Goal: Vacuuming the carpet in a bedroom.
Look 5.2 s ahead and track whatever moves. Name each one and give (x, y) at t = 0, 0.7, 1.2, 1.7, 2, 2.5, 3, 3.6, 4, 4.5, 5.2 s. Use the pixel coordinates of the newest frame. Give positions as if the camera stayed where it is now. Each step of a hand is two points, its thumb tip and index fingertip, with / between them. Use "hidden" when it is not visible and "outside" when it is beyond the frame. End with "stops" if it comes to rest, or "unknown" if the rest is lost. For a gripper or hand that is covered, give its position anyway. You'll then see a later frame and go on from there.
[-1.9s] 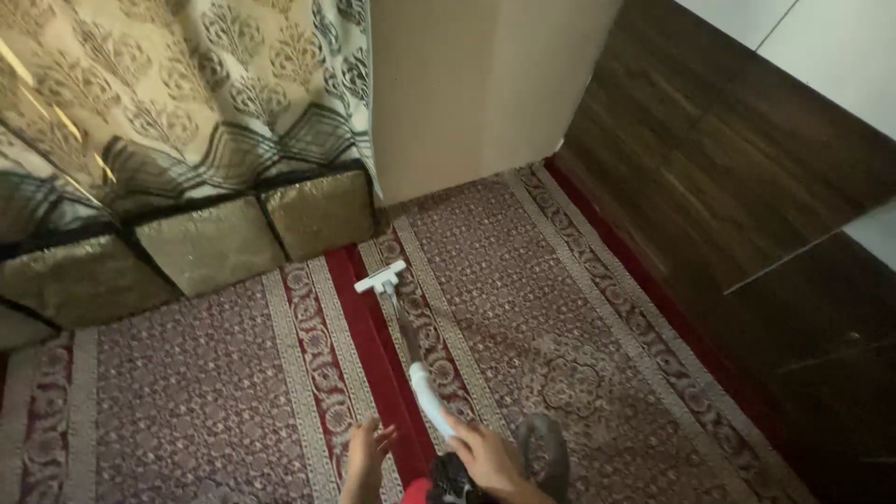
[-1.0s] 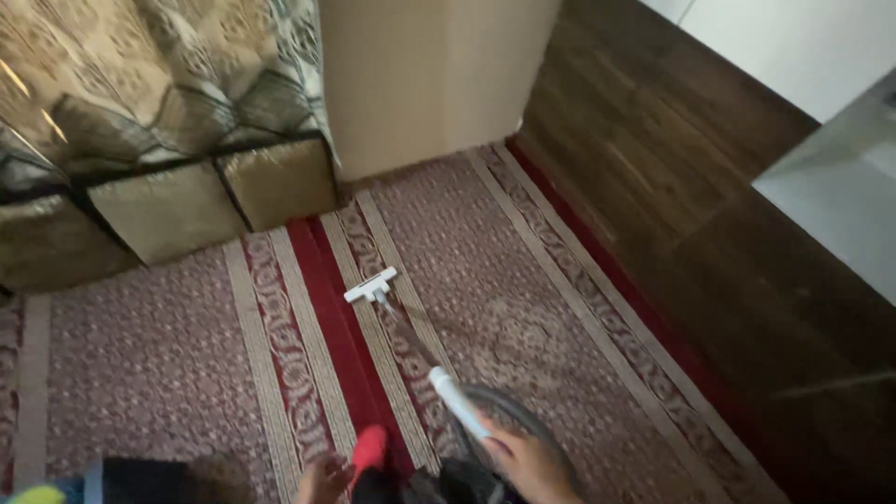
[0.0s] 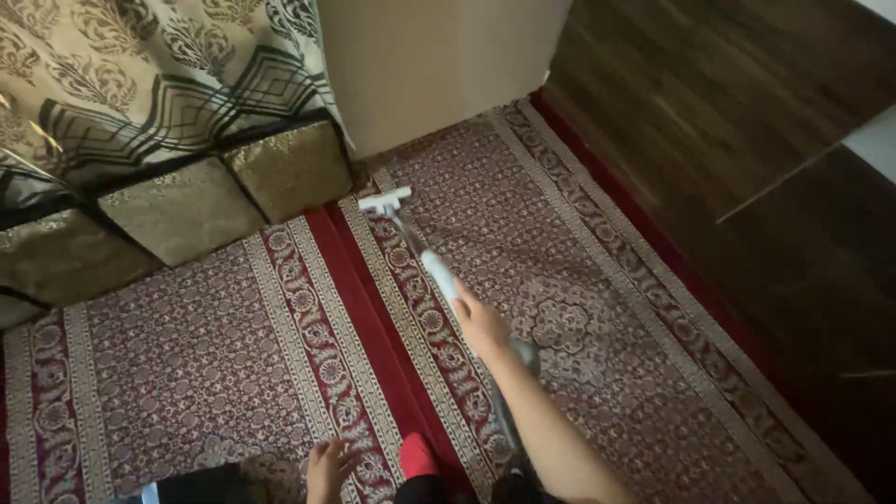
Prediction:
vacuum cleaner wand with white floor head and grey hose: (426, 256) (451, 296) (558, 441) (465, 352) (421, 306) (444, 380) outside (542, 498) (476, 472) outside outside
left hand: (337, 439)/(338, 437) (339, 412)/(344, 411) outside/(381, 502) (337, 491)/(344, 487) (327, 471)/(332, 469) (348, 458)/(351, 456) outside outside outside outside outside
right hand: (454, 300)/(457, 278) (483, 353)/(485, 325) outside/(629, 477) (512, 429)/(513, 388) (454, 371)/(457, 336) (477, 466)/(474, 423) outside outside outside/(502, 492) outside outside

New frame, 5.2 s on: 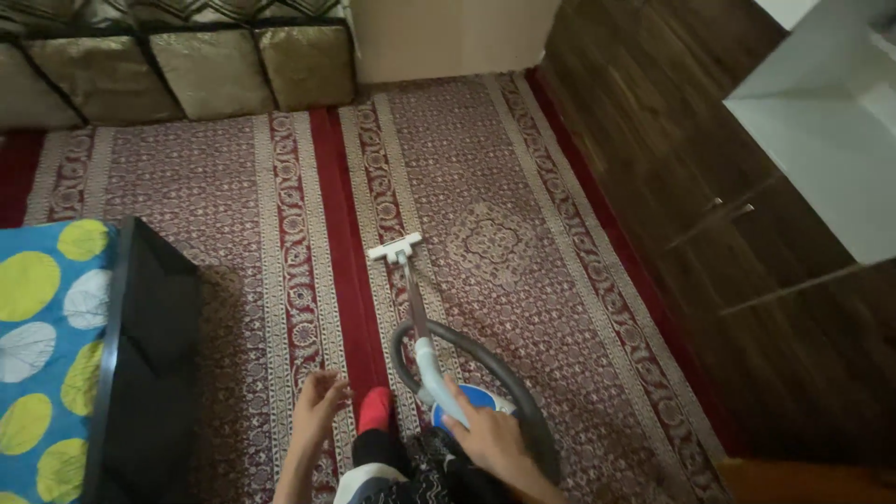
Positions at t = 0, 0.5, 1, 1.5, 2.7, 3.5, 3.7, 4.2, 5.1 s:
vacuum cleaner wand with white floor head and grey hose: (423, 342) (331, 213) (384, 262) (498, 395) (392, 240) (452, 332) (489, 353) (506, 344) (475, 205)
left hand: (338, 382)/(336, 375) (243, 333)/(246, 332) (280, 330)/(276, 333) (449, 446)/(436, 445) (402, 283)/(403, 290) (471, 368)/(471, 371) (508, 395)/(509, 404) (518, 392)/(518, 400) (490, 232)/(485, 239)
right hand: (445, 422)/(450, 377) (349, 260)/(353, 230) (412, 314)/(417, 288) (527, 480)/(544, 443) (395, 319)/(412, 282) (458, 432)/(479, 378) (492, 474)/(520, 412) (514, 465)/(534, 405) (551, 351)/(563, 332)

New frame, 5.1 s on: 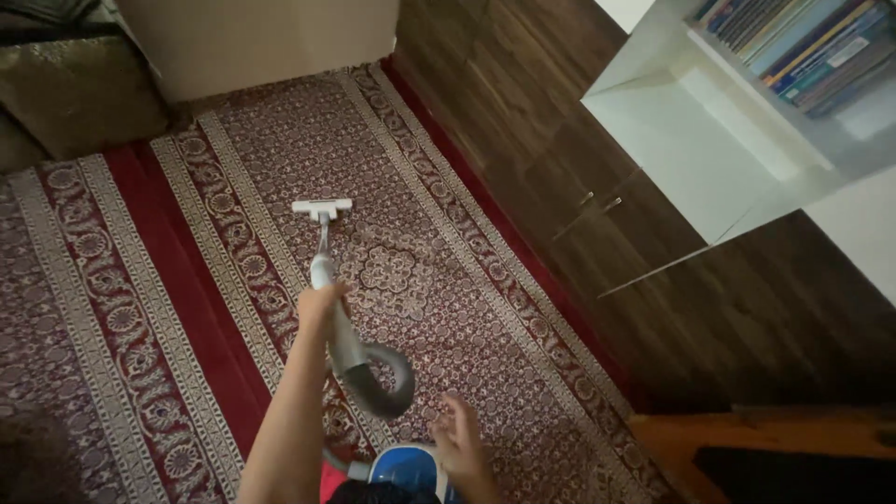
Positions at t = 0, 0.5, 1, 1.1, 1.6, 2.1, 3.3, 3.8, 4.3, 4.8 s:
vacuum cleaner wand with white floor head and grey hose: (322, 260) (303, 374) (304, 480) (313, 472) (317, 379) (304, 307) (326, 416) (303, 331) (259, 310) (238, 345)
left hand: (348, 288)/(343, 298) (316, 417)/(311, 427) outside outside (341, 427)/(335, 433) (324, 350)/(319, 360) (356, 433)/(359, 440) (337, 352)/(338, 360) (291, 340)/(293, 343) (276, 366)/(281, 370)
right hand: (436, 425)/(445, 394) (440, 452)/(438, 421) (409, 492)/(429, 422) (407, 489)/(424, 425) (371, 424)/(378, 368) (348, 370)/(356, 329) outside/(369, 456) (354, 426)/(345, 367) (311, 402)/(296, 344) (300, 448)/(285, 376)

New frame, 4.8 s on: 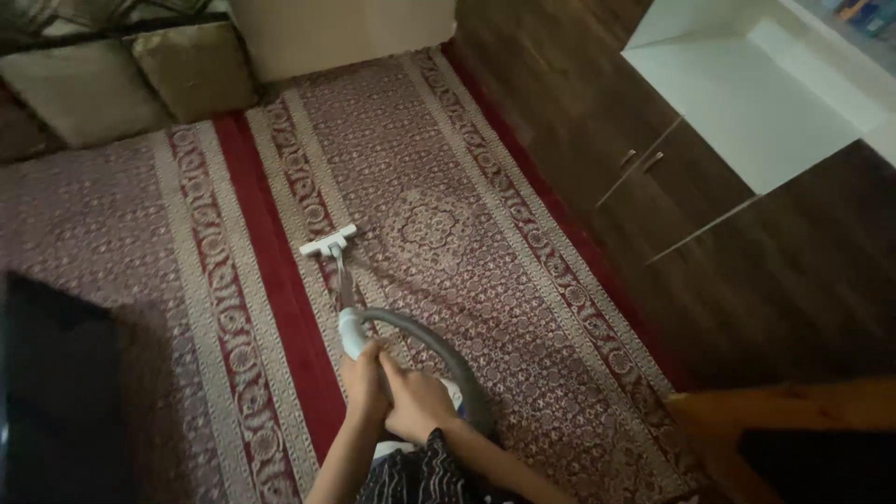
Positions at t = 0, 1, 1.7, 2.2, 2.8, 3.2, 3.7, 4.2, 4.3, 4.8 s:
vacuum cleaner wand with white floor head and grey hose: (349, 314) (203, 303) (241, 415) (304, 471) (373, 464) (312, 480) (320, 489) (476, 461) (492, 464) outside
left hand: (374, 339)/(377, 344) (258, 320)/(263, 337) (294, 433)/(300, 444) (327, 460)/(349, 458) (375, 437)/(388, 436) (331, 446)/(336, 446) (340, 457)/(349, 460) (476, 430)/(475, 437) (490, 430)/(490, 438) (386, 468)/(394, 472)
right hand: (391, 409)/(384, 345) (256, 395)/(256, 333) outside/(277, 451) outside/(358, 495) (468, 497)/(411, 482) (398, 479)/(337, 491) (418, 477)/(360, 494) (597, 476)/(545, 461) (615, 479)/(565, 466) outside

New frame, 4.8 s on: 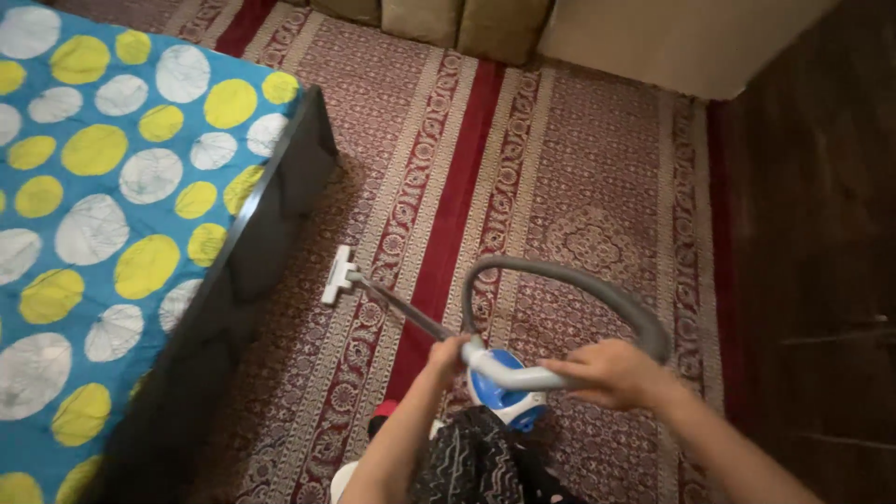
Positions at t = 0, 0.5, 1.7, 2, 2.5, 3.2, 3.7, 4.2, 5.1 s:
vacuum cleaner wand with white floor head and grey hose: (465, 349) (393, 358) (545, 462) (443, 444) (414, 435) (592, 487) (449, 471) (392, 432) (557, 470)
left hand: (469, 336)/(472, 344) (396, 343)/(400, 353) (526, 429)/(524, 432) (426, 409)/(430, 419) (402, 401)/(411, 404) (545, 441)/(555, 442) (418, 428)/(428, 423) (373, 409)/(380, 399) (519, 427)/(526, 428)
right hand: (567, 398)/(542, 368) (471, 418)/(453, 383) outside outside/(529, 501) outside/(490, 498) outside outside outside/(472, 468) outside

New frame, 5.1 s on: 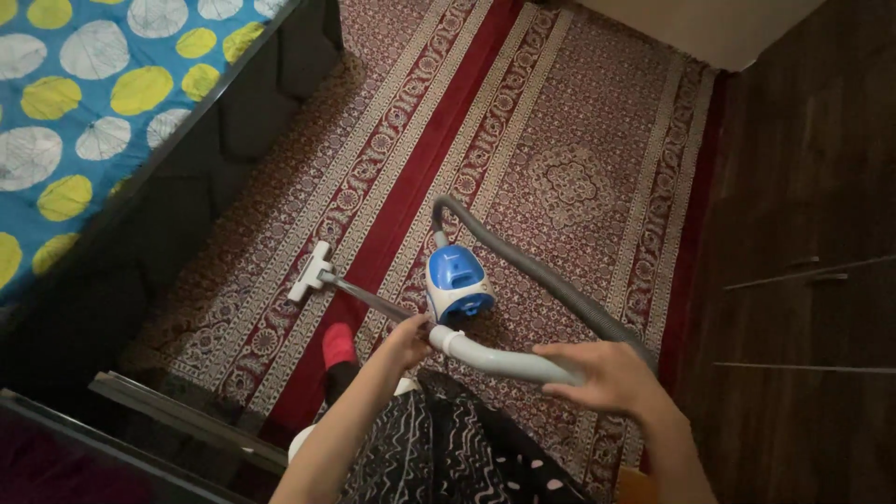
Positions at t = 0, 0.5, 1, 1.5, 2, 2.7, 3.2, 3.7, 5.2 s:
vacuum cleaner wand with white floor head and grey hose: (435, 333) (359, 298) (310, 308) (449, 348) (420, 320) (317, 262) (397, 266) (414, 251) (364, 125)
left hand: (427, 314)/(434, 317) (362, 282)/(367, 288) (300, 300)/(322, 302) (433, 323)/(450, 328) (421, 301)/(437, 309) (336, 255)/(344, 264) (411, 255)/(423, 269) (422, 232)/(426, 248) (332, 130)/(324, 105)
right hand: (546, 392)/(530, 351) (446, 338)/(438, 299) (384, 358)/(374, 317) (558, 436)/(539, 382) (505, 404)/(493, 354) (347, 317)/(348, 275) (378, 367)/(404, 328) unknown

